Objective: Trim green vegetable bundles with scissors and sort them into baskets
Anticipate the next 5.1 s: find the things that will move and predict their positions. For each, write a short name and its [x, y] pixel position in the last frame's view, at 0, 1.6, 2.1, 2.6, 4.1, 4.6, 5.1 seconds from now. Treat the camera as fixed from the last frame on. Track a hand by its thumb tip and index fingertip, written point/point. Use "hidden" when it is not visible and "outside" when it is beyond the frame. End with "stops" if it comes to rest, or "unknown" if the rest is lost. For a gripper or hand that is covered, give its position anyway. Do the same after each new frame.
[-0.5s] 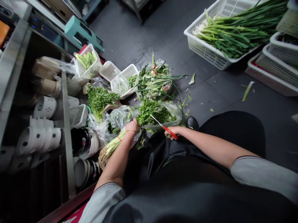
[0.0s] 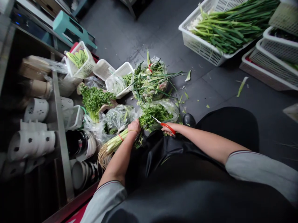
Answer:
celery bunch with red band: [127, 132] [128, 130] [126, 132] [118, 132] [91, 118] [129, 130] [137, 133]
red-handled scissors: [162, 124] [161, 124] [160, 126] [159, 126] [157, 115] [148, 137] [151, 111]
left hand: [138, 127]/[136, 123] [138, 128]/[135, 123] [137, 128]/[138, 126] [131, 127]/[131, 125] [86, 109]/[88, 110] [114, 121]/[129, 116] [140, 130]/[133, 123]
right hand: [162, 130]/[165, 132] [163, 133]/[165, 134] [162, 133]/[165, 134] [163, 134]/[164, 135] [156, 125]/[155, 125] [144, 146]/[148, 143] [153, 115]/[158, 110]

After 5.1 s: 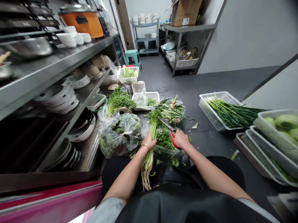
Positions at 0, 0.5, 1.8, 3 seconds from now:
celery bunch with red band: [151, 141] [151, 147] [153, 148] [147, 136]
red-handled scissors: [171, 131] [173, 137] [172, 134] [176, 138]
left hand: [156, 140]/[152, 132] [155, 149]/[150, 140] [155, 148]/[152, 136] [149, 133]/[153, 135]
right hand: [172, 134]/[176, 133] [174, 140]/[177, 141] [173, 137]/[177, 138] [175, 143]/[174, 140]

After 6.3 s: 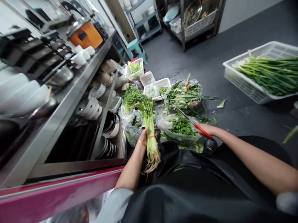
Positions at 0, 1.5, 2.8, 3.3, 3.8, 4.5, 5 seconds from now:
celery bunch with red band: [150, 129] [165, 130] [159, 124] [159, 125] [164, 127] [163, 129] [158, 126]
red-handled scissors: [195, 125] [185, 105] [186, 126] [186, 128] [190, 131] [188, 127] [189, 127]
left hand: [148, 126]/[155, 127] [164, 118]/[162, 111] [163, 119]/[159, 120] [165, 120]/[161, 120] [161, 116]/[168, 122] [165, 118]/[168, 124] unknown
right hand: [195, 130]/[199, 134] [171, 105]/[166, 106] [183, 129]/[193, 130] [185, 132]/[195, 134] [188, 134]/[194, 132] [187, 132]/[195, 131] unknown

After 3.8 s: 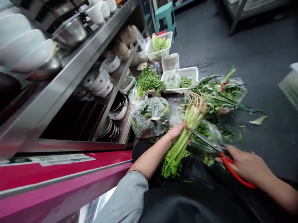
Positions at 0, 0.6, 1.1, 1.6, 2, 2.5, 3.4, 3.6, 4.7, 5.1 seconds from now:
celery bunch with red band: [185, 134] [183, 138] [179, 133] [175, 127] [179, 129] [182, 130] [184, 130] [184, 131] hidden [186, 136]
red-handled scissors: [221, 152] [221, 147] [224, 148] [227, 149] [230, 150] [233, 150] [238, 150] [236, 155] [222, 156] [221, 155]
left hand: [185, 120]/[192, 130] [192, 125]/[191, 132] unknown

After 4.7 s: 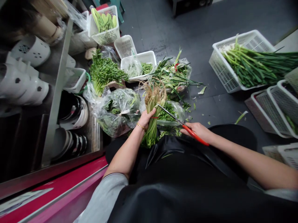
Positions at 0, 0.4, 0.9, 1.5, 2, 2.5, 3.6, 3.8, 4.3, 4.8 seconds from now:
red-handled scissors: [183, 125] [182, 124] [184, 121] [182, 121] [188, 119] [188, 118] [186, 120] [188, 118] [190, 113] [190, 112]
right hand: [179, 129]/[187, 132] [179, 129]/[185, 128] [182, 127]/[188, 126] [179, 126]/[188, 125] [185, 124]/[193, 121] [184, 123]/[192, 120] [181, 125]/[191, 125] [185, 123]/[196, 123] [187, 120]/[198, 116] [190, 118]/[201, 112]

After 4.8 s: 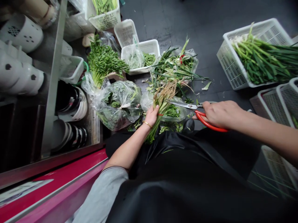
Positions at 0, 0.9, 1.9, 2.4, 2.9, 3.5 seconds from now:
red-handled scissors: [196, 108] [197, 111] [187, 115] [184, 115] [186, 116] [187, 120]
right hand: [195, 115]/[207, 109] [195, 119]/[205, 116] [186, 122]/[197, 116] [183, 123]/[193, 115] [184, 122]/[194, 118] [183, 125]/[192, 126]

